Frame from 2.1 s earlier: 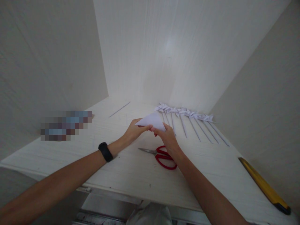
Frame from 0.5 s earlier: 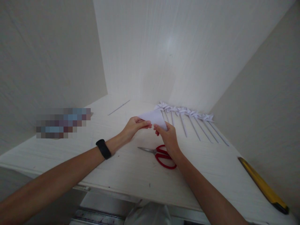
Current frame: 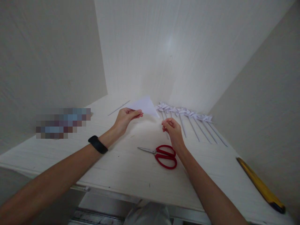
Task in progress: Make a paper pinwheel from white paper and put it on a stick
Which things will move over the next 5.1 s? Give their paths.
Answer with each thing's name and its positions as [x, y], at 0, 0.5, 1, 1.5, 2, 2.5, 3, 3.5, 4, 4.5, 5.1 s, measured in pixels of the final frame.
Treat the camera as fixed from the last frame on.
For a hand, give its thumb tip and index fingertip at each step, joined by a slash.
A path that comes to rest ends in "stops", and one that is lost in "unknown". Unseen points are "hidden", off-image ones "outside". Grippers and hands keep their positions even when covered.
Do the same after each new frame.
folded white paper triangle: [146, 107] [156, 115] [157, 117] [153, 115] [162, 115] [155, 117] [150, 112] [148, 112] [153, 113] [146, 113] [137, 104]
red-handled scissors: [160, 154] [160, 154] [160, 154] [160, 154] [160, 154] [160, 154] [160, 154] [160, 154] [160, 154] [160, 154] [158, 148]
left hand: [143, 111]/[142, 113] [152, 120]/[152, 122] [154, 124]/[151, 125] [151, 121]/[148, 123] [147, 117]/[146, 118] [153, 122]/[153, 122] [150, 117]/[148, 120] [152, 121]/[149, 123] [153, 123]/[149, 125] [151, 124]/[149, 123] [147, 116]/[142, 115]
right hand: [163, 122]/[164, 123] [157, 124]/[158, 124] [156, 124]/[156, 127] [161, 122]/[162, 124] [162, 121]/[163, 124] [156, 124]/[157, 126] [156, 125]/[157, 127] [152, 127]/[153, 130] [153, 126]/[155, 130] [159, 143]/[160, 142] [163, 151]/[165, 147]

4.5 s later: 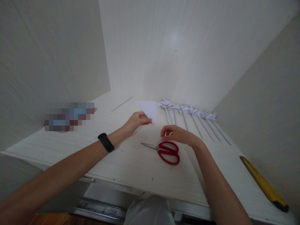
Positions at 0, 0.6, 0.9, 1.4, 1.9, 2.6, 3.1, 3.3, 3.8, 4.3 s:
folded white paper triangle: [149, 109] [140, 100] [137, 97] [134, 101] [137, 100] [140, 101] [140, 100] [140, 100] [139, 103] [138, 103]
red-handled scissors: [163, 150] [161, 145] [165, 122] [166, 123] [158, 128] stops
left hand: [154, 121]/[152, 120] [150, 113]/[145, 111] [149, 109]/[146, 107] [152, 110]/[149, 108] [153, 113]/[152, 108] [155, 115]/[152, 115] [155, 116]/[153, 114] [155, 115]/[153, 115] [154, 113]/[152, 112] [152, 111]/[150, 110]
right hand: [162, 140]/[162, 138] [166, 147]/[167, 143] [163, 127]/[165, 126] [163, 120]/[159, 127] [154, 124]/[152, 133] [154, 122]/[154, 135] [154, 122]/[154, 135] [152, 122]/[155, 135] stops

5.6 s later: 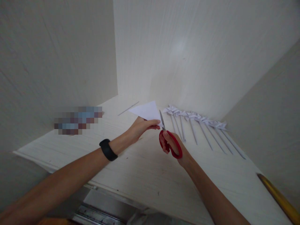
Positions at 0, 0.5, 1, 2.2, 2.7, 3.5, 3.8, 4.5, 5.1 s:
folded white paper triangle: [149, 111] [149, 111] [150, 113] [152, 115] [157, 132] [159, 126] [165, 120] [162, 122] [166, 121]
red-handled scissors: [167, 136] [166, 136] [167, 136] [167, 136] [175, 129] [183, 127] stops
left hand: [161, 122]/[159, 120] [160, 117]/[159, 115] [161, 119]/[161, 117] [163, 122]/[163, 118] [159, 143]/[165, 136] [159, 125]/[169, 128] [156, 124]/[166, 131] [162, 122]/[160, 122] [161, 129]/[159, 128]
right hand: [162, 130]/[165, 146] [161, 131]/[165, 145] [164, 129]/[164, 145] [163, 129]/[164, 144] [166, 129]/[168, 132] [174, 126]/[173, 124] [174, 125]/[173, 123] [177, 122]/[174, 125] [174, 124]/[175, 129]

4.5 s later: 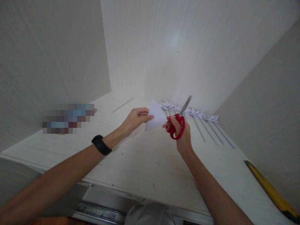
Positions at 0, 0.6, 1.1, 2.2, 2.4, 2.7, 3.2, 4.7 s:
folded white paper triangle: [156, 117] [160, 115] [162, 115] [154, 120] [152, 120] [151, 123] [150, 125] [149, 121]
red-handled scissors: [180, 120] [178, 120] [180, 121] [170, 124] [168, 125] [168, 126] [166, 126] [172, 123]
left hand: [156, 116]/[155, 116] [155, 124]/[153, 122] [153, 126]/[154, 122] [152, 125]/[153, 122] [153, 123]/[150, 122] [152, 120]/[150, 119] [151, 115]/[149, 114] [150, 116]/[150, 114]
right hand: [170, 116]/[168, 119] [168, 118]/[169, 123] [170, 118]/[171, 123] [160, 123]/[163, 127] [159, 124]/[162, 127] [159, 124]/[163, 128] [158, 127]/[162, 129] [164, 120]/[164, 125]

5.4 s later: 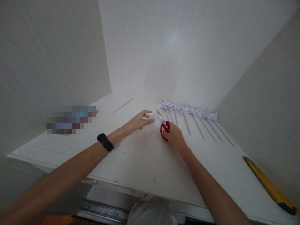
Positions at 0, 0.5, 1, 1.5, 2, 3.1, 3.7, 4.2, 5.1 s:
folded white paper triangle: [151, 119] [150, 117] [149, 115] [152, 123] [159, 128] [154, 127] [152, 120] [152, 122] [160, 121]
red-handled scissors: [164, 126] [163, 126] [160, 131] [161, 134] stops
left hand: [156, 120]/[153, 113] [157, 123]/[156, 116] [156, 122]/[154, 114] [154, 122]/[154, 116] [158, 128]/[157, 126] [158, 127]/[154, 130] [156, 125]/[158, 124] [156, 127]/[158, 123] [155, 129]/[155, 128]
right hand: [165, 130]/[166, 126] [166, 131]/[164, 125] [159, 131]/[161, 129] [163, 126]/[164, 130] [162, 122]/[162, 124] [160, 124]/[160, 123] [151, 131]/[154, 113] [156, 127]/[156, 113] [162, 122]/[165, 125]

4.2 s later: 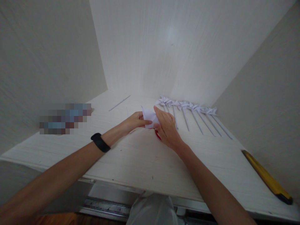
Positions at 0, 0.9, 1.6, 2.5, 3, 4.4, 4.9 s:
folded white paper triangle: [150, 118] [158, 117] stops
left hand: [154, 123]/[155, 119] [152, 126]/[153, 124] [153, 125]/[152, 124] [153, 125]/[152, 125] [152, 125]/[152, 125] [153, 124]/[152, 125] [151, 122]/[150, 122]
right hand: [154, 123]/[153, 109] [160, 118]/[163, 121] [159, 119]/[163, 121] [159, 119]/[164, 120] [157, 122]/[158, 123] [156, 122]/[158, 121] [160, 119]/[161, 124]

